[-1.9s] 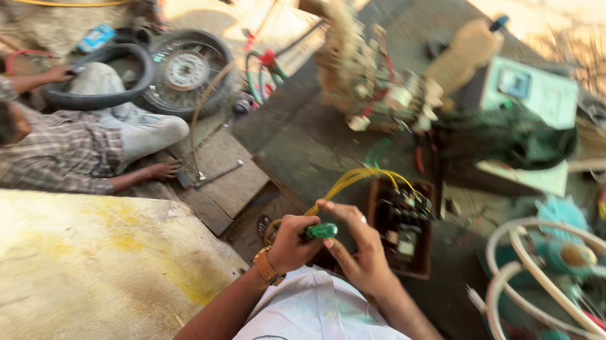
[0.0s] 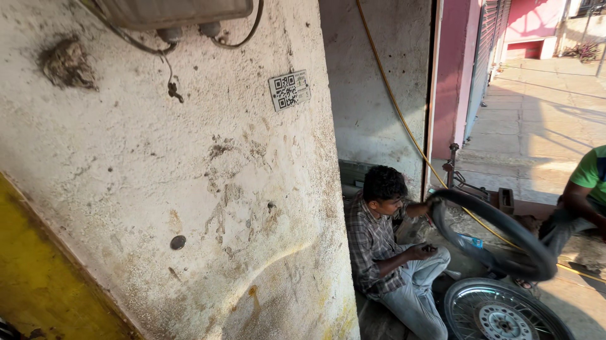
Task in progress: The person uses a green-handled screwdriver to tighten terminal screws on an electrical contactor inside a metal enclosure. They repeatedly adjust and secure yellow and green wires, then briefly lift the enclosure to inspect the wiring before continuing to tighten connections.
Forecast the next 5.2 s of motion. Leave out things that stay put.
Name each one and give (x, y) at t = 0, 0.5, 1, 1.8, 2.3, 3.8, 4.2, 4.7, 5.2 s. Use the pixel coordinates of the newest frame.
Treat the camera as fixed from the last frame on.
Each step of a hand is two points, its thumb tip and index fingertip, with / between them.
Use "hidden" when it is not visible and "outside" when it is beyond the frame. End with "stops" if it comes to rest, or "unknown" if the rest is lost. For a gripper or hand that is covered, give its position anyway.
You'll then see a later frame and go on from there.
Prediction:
right hand: (425, 326)/(421, 338) outside outside outside outside unknown

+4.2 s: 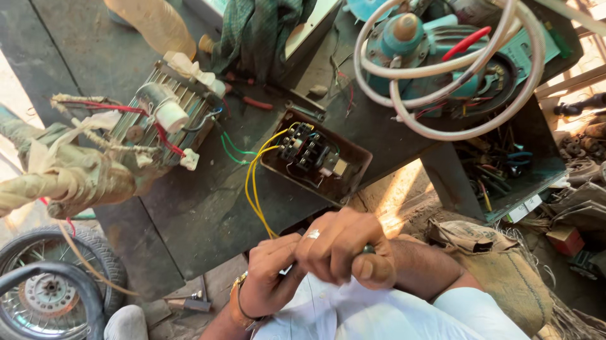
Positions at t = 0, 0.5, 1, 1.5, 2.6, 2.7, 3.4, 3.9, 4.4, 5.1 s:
green-handled screwdriver: (365, 251) (383, 261) (400, 271) (467, 235) (541, 226) (520, 234) (481, 190) (504, 246) (498, 242) (489, 238)
pair of yellow wires: (252, 187) (253, 189) (255, 189) (261, 182) (275, 177) (274, 177) (277, 173) (277, 177) (274, 172) (268, 175)
left hand: (312, 263)/(311, 259) (310, 267)/(314, 258) (331, 268)/(328, 260) (352, 245)/(355, 235) (379, 236)/(386, 228) (379, 243)/(386, 237) (372, 207)/(374, 197) (377, 250)/(387, 237) (365, 215)/(369, 209) (364, 250)/(369, 241)
right hand: (367, 267)/(352, 279) (398, 287)/(385, 284) (417, 296)/(388, 289) (485, 254)/(445, 255) (593, 253)/(518, 252) (577, 267)/(507, 258) (507, 168)/(466, 201) (562, 278)/(500, 266) (500, 199)/(458, 225) (537, 275)/(470, 257)

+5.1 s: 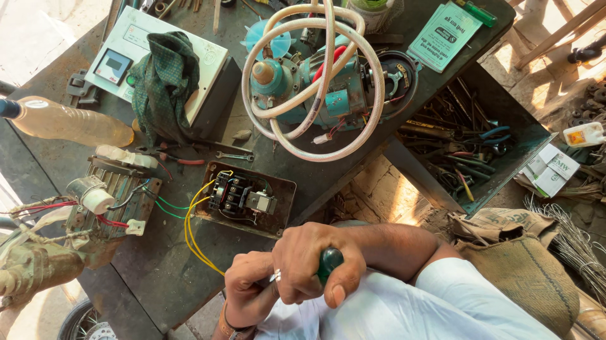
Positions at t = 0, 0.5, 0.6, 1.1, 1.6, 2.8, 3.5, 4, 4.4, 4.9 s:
green-handled screwdriver: (329, 263) (321, 235) (323, 238) (336, 256) (329, 232) hidden (307, 241) (344, 224) (319, 211) (261, 254)
pair of yellow wires: (188, 229) (189, 229) (189, 229) (187, 229) (182, 232) (167, 238) (181, 233) (189, 227) (190, 228) (186, 236)
left hand: (292, 280)/(292, 271) (282, 246)/(275, 239) (283, 247)/(276, 240) (293, 277)/(287, 262) (278, 256)/(270, 248) (245, 280)/(237, 271) (279, 271)/(273, 265) (304, 271)/(302, 263) (303, 256)/(298, 245) (252, 268)/(250, 262)
right hand: (340, 299)/(336, 280) (334, 221)/(337, 242) (338, 222)/(341, 243) (351, 284)/(342, 286) (327, 221)/(329, 247) (267, 268)/(287, 276) (303, 255)/(315, 267) (356, 241)/(355, 246) (334, 219)/(331, 240) (268, 216)/(245, 212)

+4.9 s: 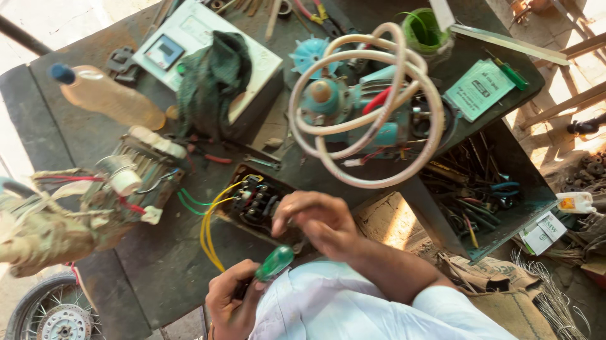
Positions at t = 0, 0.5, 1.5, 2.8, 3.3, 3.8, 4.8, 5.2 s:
green-handled screwdriver: (274, 264) (191, 311) (187, 260) (185, 252) (216, 231) (220, 232) stops
metal enclosure with contactor: (263, 208) (272, 204) (279, 199) (284, 220) (276, 226) (281, 222) stops
pair of yellow wires: (205, 233) (198, 238) (198, 238) (199, 237) (215, 217) stops
left hand: (263, 277)/(262, 271) (176, 330)/(202, 297) (192, 270)/(198, 266) (199, 248)/(192, 241) (238, 237)/(220, 231) (243, 238)/(220, 230) (248, 243)/(223, 235) (249, 243)/(224, 234)
right hand: (311, 232)/(285, 223) (299, 201)/(306, 213) (305, 184)/(302, 171) (290, 195)/(275, 187) (277, 214)/(268, 204) (267, 228)/(261, 216) (269, 243)/(264, 230) (265, 230)/(263, 216)

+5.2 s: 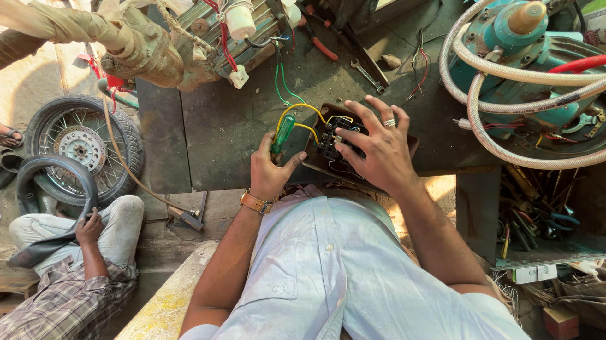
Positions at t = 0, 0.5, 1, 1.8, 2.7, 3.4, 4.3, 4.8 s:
right hand: (337, 150)/(339, 135) (342, 158)/(333, 148) (346, 147)/(338, 135) stops

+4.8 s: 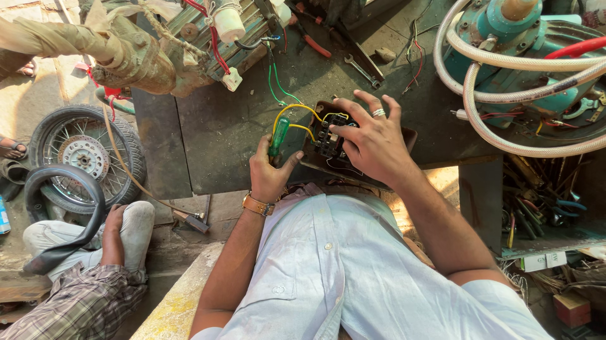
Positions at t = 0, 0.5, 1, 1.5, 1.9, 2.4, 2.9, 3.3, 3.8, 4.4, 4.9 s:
green-handled screwdriver: (278, 137) (279, 138) (279, 137) (277, 139) (270, 158) (314, 148) (440, 140) (418, 155) (390, 152) (406, 146) (370, 154)
metal enclosure with contactor: (355, 144) (356, 144) (356, 144) (356, 146) (378, 146) (378, 146) (378, 146) (373, 148) (422, 154) (458, 159) (338, 133)
pair of yellow wires: (290, 115) (290, 115) (290, 115) (288, 116) (278, 127) (267, 132) (271, 136) (271, 134) (276, 133) (268, 156) (292, 145)
left hand: (305, 153)/(279, 133) (305, 153)/(280, 133) (305, 153)/(279, 134) (302, 154)/(275, 133) (277, 162)/(262, 142) (256, 159)/(256, 143) (284, 158)/(271, 150) (286, 150)/(277, 145) (275, 138)/(272, 128) (268, 143)/(272, 121) (296, 140)/(291, 106)
right hand: (347, 144)/(335, 134) (340, 158)/(329, 149) (348, 145)/(337, 135) (346, 142)/(334, 130) (281, 165)/(275, 135) (315, 157)/(311, 126) (428, 136)/(428, 108) (407, 150)/(418, 142) (384, 153)/(382, 139) (384, 134)/(382, 122) (334, 158)/(352, 100)

